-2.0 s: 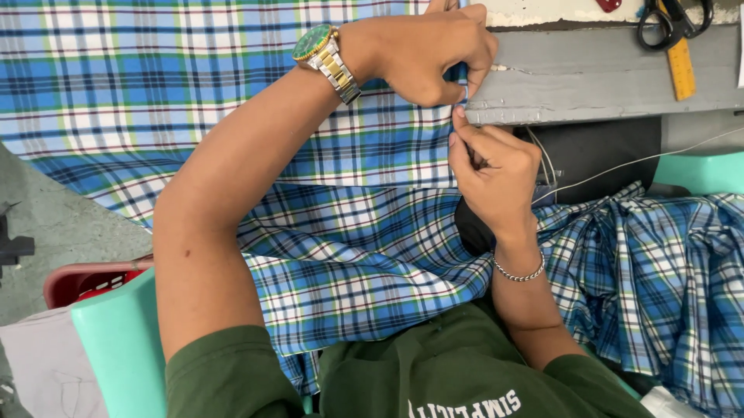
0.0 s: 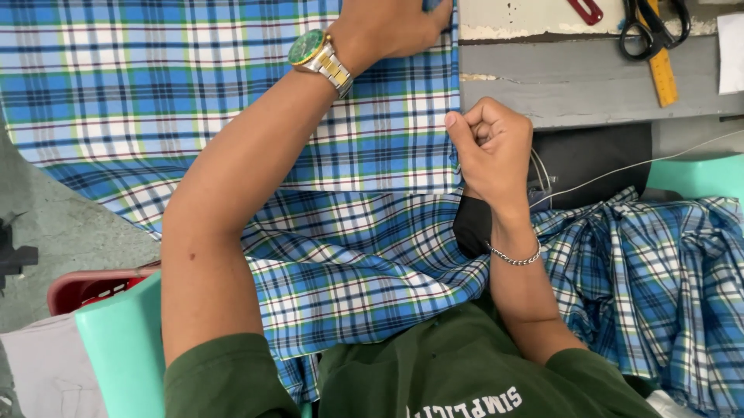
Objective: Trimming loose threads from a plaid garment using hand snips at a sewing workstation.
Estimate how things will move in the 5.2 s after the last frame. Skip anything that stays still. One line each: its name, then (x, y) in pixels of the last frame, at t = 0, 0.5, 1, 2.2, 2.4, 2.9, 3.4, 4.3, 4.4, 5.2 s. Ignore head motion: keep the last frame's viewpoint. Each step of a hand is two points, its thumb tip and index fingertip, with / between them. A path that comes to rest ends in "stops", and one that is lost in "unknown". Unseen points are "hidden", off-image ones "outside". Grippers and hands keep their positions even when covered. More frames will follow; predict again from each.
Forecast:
blue plaid fabric panel: (296, 176) (296, 176) (299, 174) (317, 177) (313, 174) (322, 186) (323, 188) (322, 170) (322, 168) (326, 165)
right hand: (451, 110)/(456, 135) (448, 109)/(466, 145) (450, 109)/(467, 145) (458, 118)/(487, 153) (458, 114)/(491, 146) (460, 115)/(496, 146) (457, 115)/(494, 147) (464, 97)/(498, 126) (460, 92)/(489, 124) (460, 82)/(495, 113)

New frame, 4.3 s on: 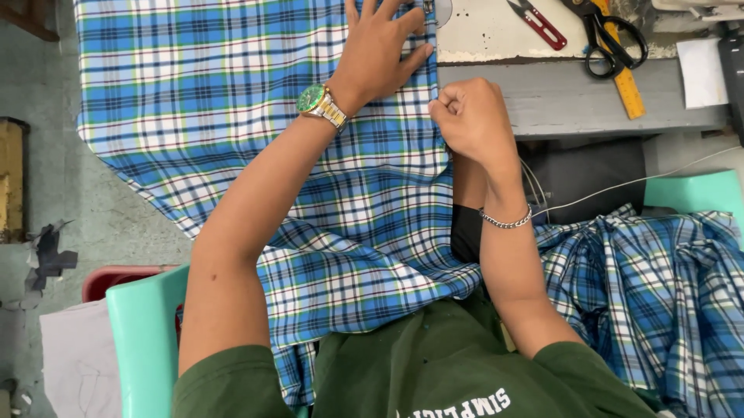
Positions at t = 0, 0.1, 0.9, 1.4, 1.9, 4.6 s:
blue plaid fabric panel: (319, 165) (319, 163) (322, 161) (322, 149) (326, 152) (313, 147)
left hand: (431, 44)/(415, 35) (431, 40)/(416, 31) (429, 58)/(419, 56) (428, 38)/(413, 39) (429, 46)/(419, 45) unknown
right hand: (435, 103)/(461, 125) (433, 101)/(455, 124) (434, 92)/(460, 115) (431, 78)/(450, 101) (429, 67)/(453, 89) (428, 14)/(455, 42)

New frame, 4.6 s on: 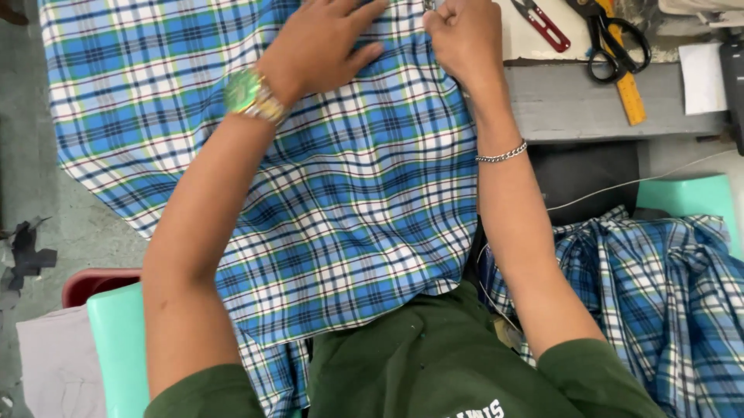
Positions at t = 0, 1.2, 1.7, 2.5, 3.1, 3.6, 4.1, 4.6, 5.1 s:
blue plaid fabric panel: (308, 145) (273, 121) (261, 156) (365, 259) (328, 204) (304, 166) (312, 170) (316, 166) (313, 162)
right hand: (429, 13)/(457, 42) (396, 251)/(389, 215) (365, 395)/(382, 355) outside (471, 179)/(472, 155) (439, 181)/(459, 192) (467, 157)/(446, 162) (438, 154)/(441, 161) (444, 155)/(441, 160)

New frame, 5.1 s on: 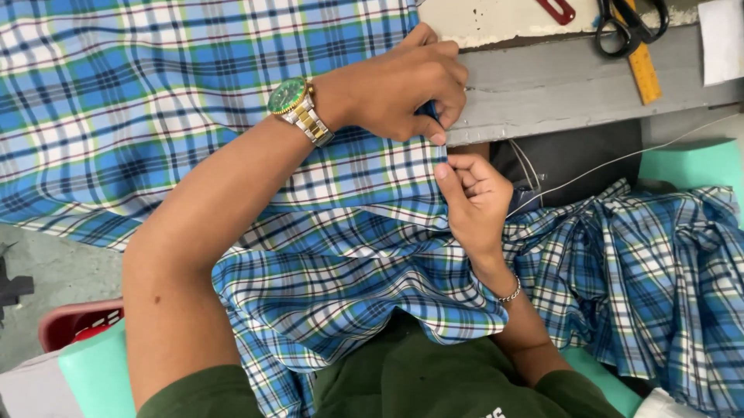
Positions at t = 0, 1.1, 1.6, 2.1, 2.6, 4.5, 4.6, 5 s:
blue plaid fabric panel: (285, 192) (291, 189) (287, 196) (286, 194) (286, 193) (281, 201) (275, 203) (281, 222)
left hand: (449, 150)/(426, 130) (432, 151)/(433, 143) (441, 138)/(409, 137) (426, 130)/(409, 144) (430, 141)/(420, 147) unknown
right hand: (441, 166)/(438, 168) (440, 167)/(448, 175) (450, 170)/(454, 171) (440, 176)/(435, 172) (436, 174)/(440, 159) (438, 160)/(454, 189) (437, 161)/(454, 191) (437, 175)/(452, 202)

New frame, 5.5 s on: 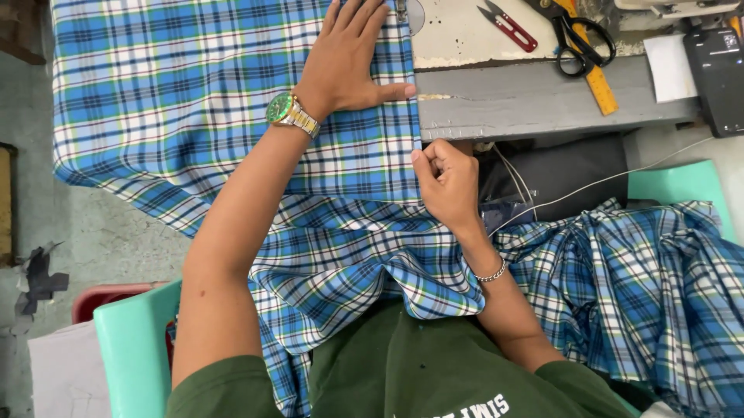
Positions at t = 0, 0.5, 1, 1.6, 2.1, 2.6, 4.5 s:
blue plaid fabric panel: (296, 183) (295, 179) (300, 191) (298, 181) (297, 180) (286, 182) (303, 157)
left hand: (416, 96)/(391, 4) (413, 87)/outside (414, 93)/(388, 27) (413, 79)/(387, 13) (406, 64)/outside (268, 52)/outside (407, 44)/outside
right hand: (415, 149)/(429, 177) (414, 139)/(433, 171) (415, 135)/(432, 165) (415, 122)/(429, 149) (413, 105)/(431, 131) (417, 105)/(431, 131) (411, 65)/(426, 90)

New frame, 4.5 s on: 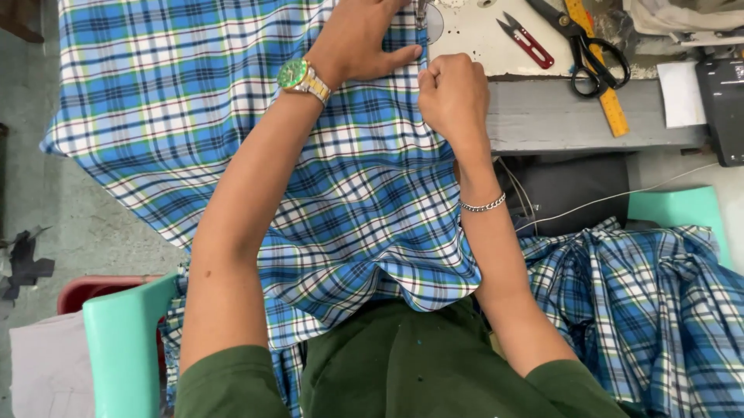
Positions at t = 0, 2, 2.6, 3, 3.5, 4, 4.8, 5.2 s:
blue plaid fabric panel: (308, 157) (308, 151) (307, 146) (312, 144) (302, 150) (266, 149) (287, 177) (276, 197)
right hand: (424, 71)/(438, 97) (428, 51)/(443, 74) (432, 42)/(446, 62) (427, 33)/(442, 60) (371, 101)/(384, 76) (286, 218)/(289, 214) (473, 237)/(470, 225) (443, 373)/(390, 319)

